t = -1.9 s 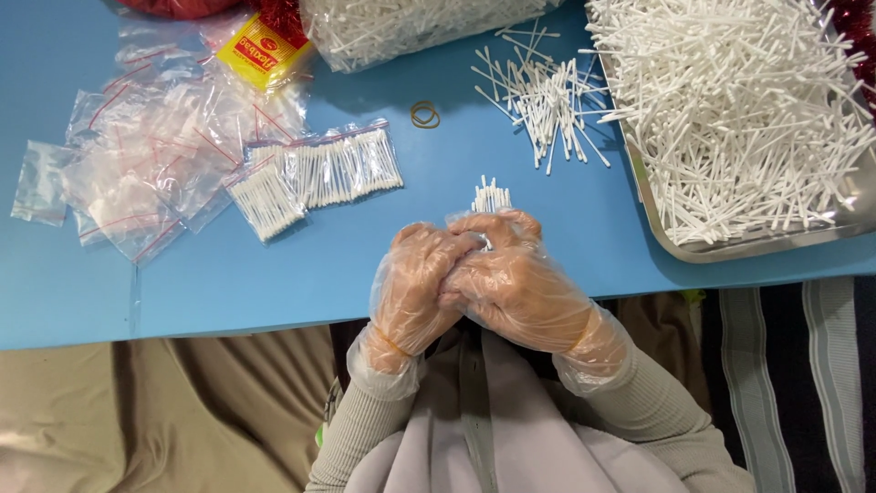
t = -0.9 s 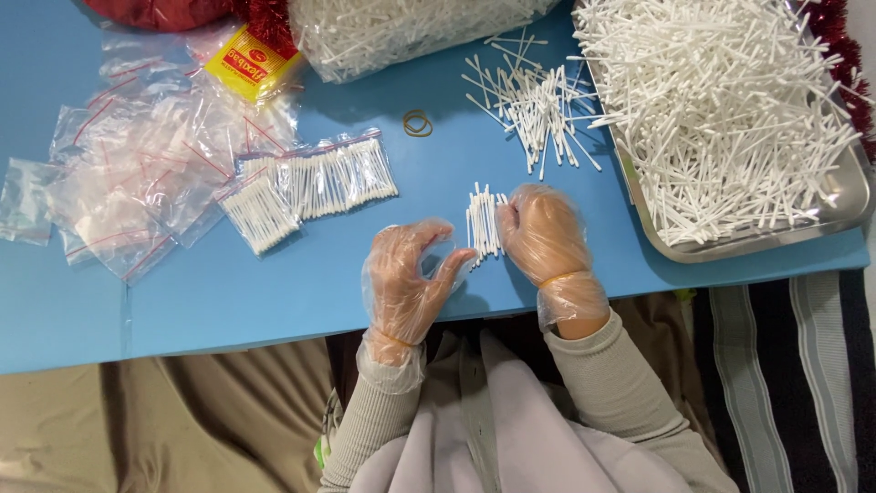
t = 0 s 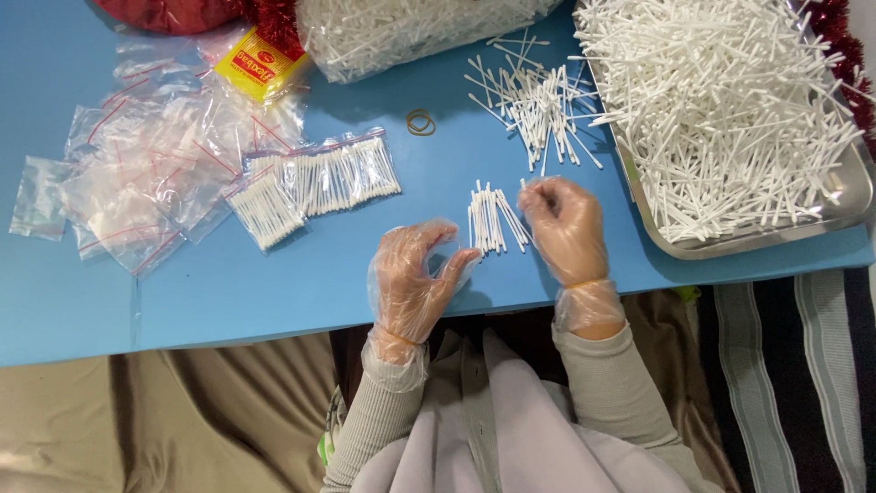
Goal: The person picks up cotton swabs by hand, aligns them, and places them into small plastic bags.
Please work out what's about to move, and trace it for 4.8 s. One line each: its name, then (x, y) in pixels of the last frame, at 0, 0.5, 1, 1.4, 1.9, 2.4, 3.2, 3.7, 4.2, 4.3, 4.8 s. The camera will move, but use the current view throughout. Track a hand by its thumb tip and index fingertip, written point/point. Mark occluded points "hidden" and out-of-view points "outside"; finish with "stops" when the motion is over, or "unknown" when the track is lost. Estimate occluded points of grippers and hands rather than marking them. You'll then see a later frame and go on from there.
small clear plastic bag: (439, 259) (479, 263) (433, 255) (422, 254) (460, 257) (491, 272) (425, 259) (453, 262) (487, 266) (474, 270) (421, 269)
white cotton swab: (524, 190) (526, 261) hidden hidden hidden hidden hidden hidden hidden hidden hidden
white cotton swab: hidden hidden hidden (508, 203) (559, 217) (509, 268) hidden hidden hidden hidden hidden
white cotton swab: hidden hidden hidden hidden hidden hidden (507, 202) (549, 216) (505, 257) hidden hidden
left hand: (482, 249)/(453, 233) (516, 261)/(491, 240) (470, 249)/(441, 220) (462, 245)/(427, 220) (494, 256)/(466, 224) (530, 270)/(512, 239) (467, 251)/(433, 227) (492, 258)/(463, 227) (517, 269)/(499, 238) (519, 273)/(489, 235) (463, 260)/(429, 233)
right hand: (524, 193)/(522, 196) (554, 252)/(567, 247) (532, 217)/(531, 222) (510, 208)/(518, 214) (557, 207)/(560, 183) (511, 271)/(511, 268) (509, 197)/(516, 203) (554, 202)/(555, 185) (506, 267)/(510, 255) (532, 250)/(526, 241) (509, 199)/(514, 206)

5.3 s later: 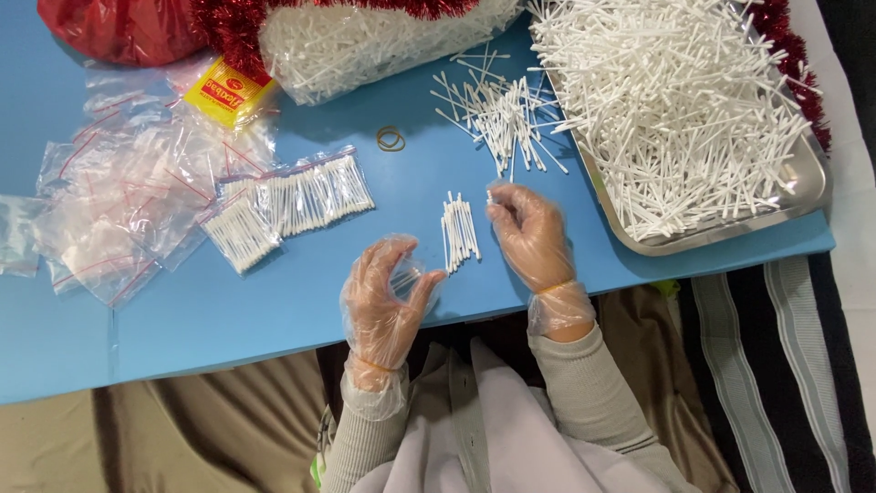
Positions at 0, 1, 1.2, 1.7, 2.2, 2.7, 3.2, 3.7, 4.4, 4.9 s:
small clear plastic bag: (407, 277) (446, 277) (424, 274) (412, 272) (445, 269) (398, 268) (398, 268) (410, 267) (443, 269) (391, 270)
white cotton swab: (490, 201) (462, 264) hidden hidden hidden hidden hidden hidden hidden hidden
white cotton swab: hidden (487, 231) (487, 231) (481, 217) (461, 248) hidden hidden hidden hidden hidden
white cotton swab: hidden hidden hidden hidden hidden hidden hidden (479, 208) (473, 258) hidden
left hand: (448, 270)/(412, 244) (478, 272)/(455, 247) (466, 269)/(434, 238) (450, 263)/(419, 239) (477, 266)/(452, 236) (435, 256)/(404, 233) (437, 258)/(403, 236) (447, 259)/(415, 234) (477, 264)/(450, 238) (436, 258)/(400, 230)
right hand: (488, 205)/(488, 194) (466, 265)/(471, 262) (497, 214)/(497, 225) (486, 213)/(490, 217) (476, 251)/(486, 251) (481, 217)/(482, 225) (460, 218)/(470, 229) (479, 212)/(482, 207) (491, 249)/(506, 234) (481, 206)/(480, 205)

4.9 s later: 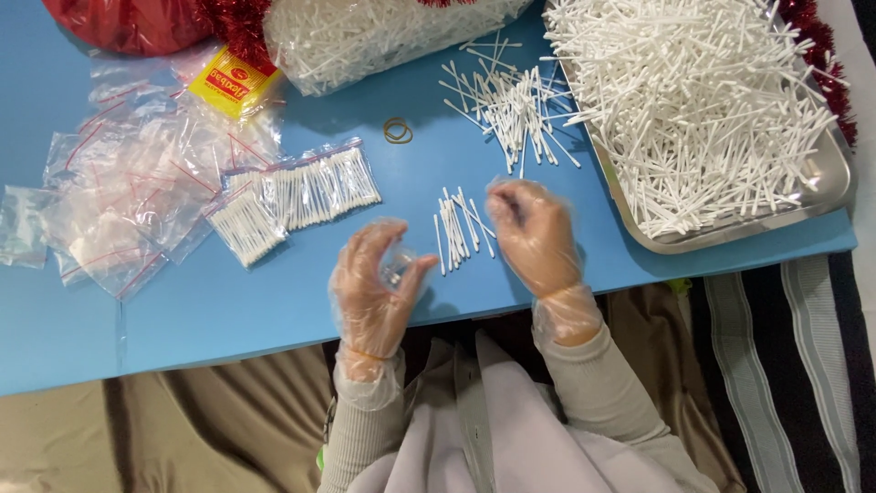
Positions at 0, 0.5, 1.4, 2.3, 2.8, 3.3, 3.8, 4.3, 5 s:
small clear plastic bag: (396, 266) (380, 265) (434, 269) (409, 267) (412, 267) (438, 267) (409, 266) (403, 263) (415, 264)
white cotton swab: hidden (479, 208) (447, 259) hidden hidden hidden hidden hidden hidden
white cotton swab: hidden hidden hidden hidden (473, 199) (460, 261) hidden hidden hidden
white cotton swab: hidden hidden hidden hidden hidden hidden (467, 215) (464, 210) (489, 230)
left hand: (442, 254)/(405, 225) (424, 253)/(385, 229) (464, 264)/(442, 233) (451, 258)/(417, 242) (455, 257)/(421, 240) (478, 259)/(445, 239) (449, 258)/(416, 236) (448, 255)/(411, 233) (457, 258)/(422, 233)
right hand: (488, 201)/(488, 200) (478, 196)/(489, 209) (462, 256)/(465, 255) (464, 218)/(470, 218) (479, 200)/(480, 204) (477, 254)/(480, 251) (481, 203)/(473, 201) (468, 213)/(474, 219) (494, 216)/(505, 209)

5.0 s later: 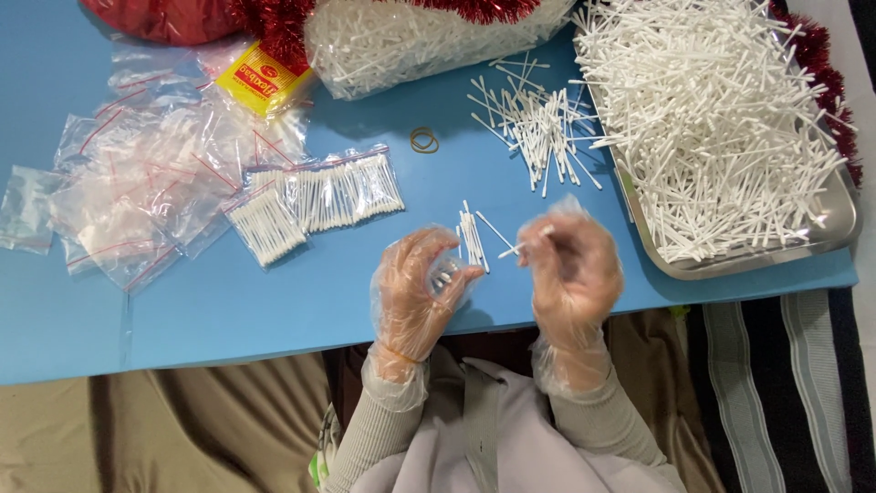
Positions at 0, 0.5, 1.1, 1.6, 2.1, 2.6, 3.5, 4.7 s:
small clear plastic bag: (442, 273) (445, 278) (417, 271) (447, 276) (435, 272) (414, 270) (433, 269) (412, 270)
small bunch of cotton swabs: (472, 238) (472, 238) (472, 238) (472, 238) (472, 238) (465, 233) (492, 242) (485, 232)
white cotton swab: (497, 231) (497, 231) (487, 221) (516, 259) hidden hidden hidden hidden
left hand: (484, 269)/(453, 243) (483, 271)/(453, 249) (464, 265)/(425, 238) (486, 271)/(455, 243) (475, 265)/(444, 238) (448, 253)/(415, 230) (473, 264)/(443, 241) (452, 258)/(422, 238)
right hand: (530, 231)/(543, 224) (482, 256)/(478, 244) (498, 219)/(499, 227) (529, 245)/(541, 231) (496, 232)/(495, 238) (450, 244)/(466, 228) (505, 218)/(501, 226) (480, 234)/(491, 226)

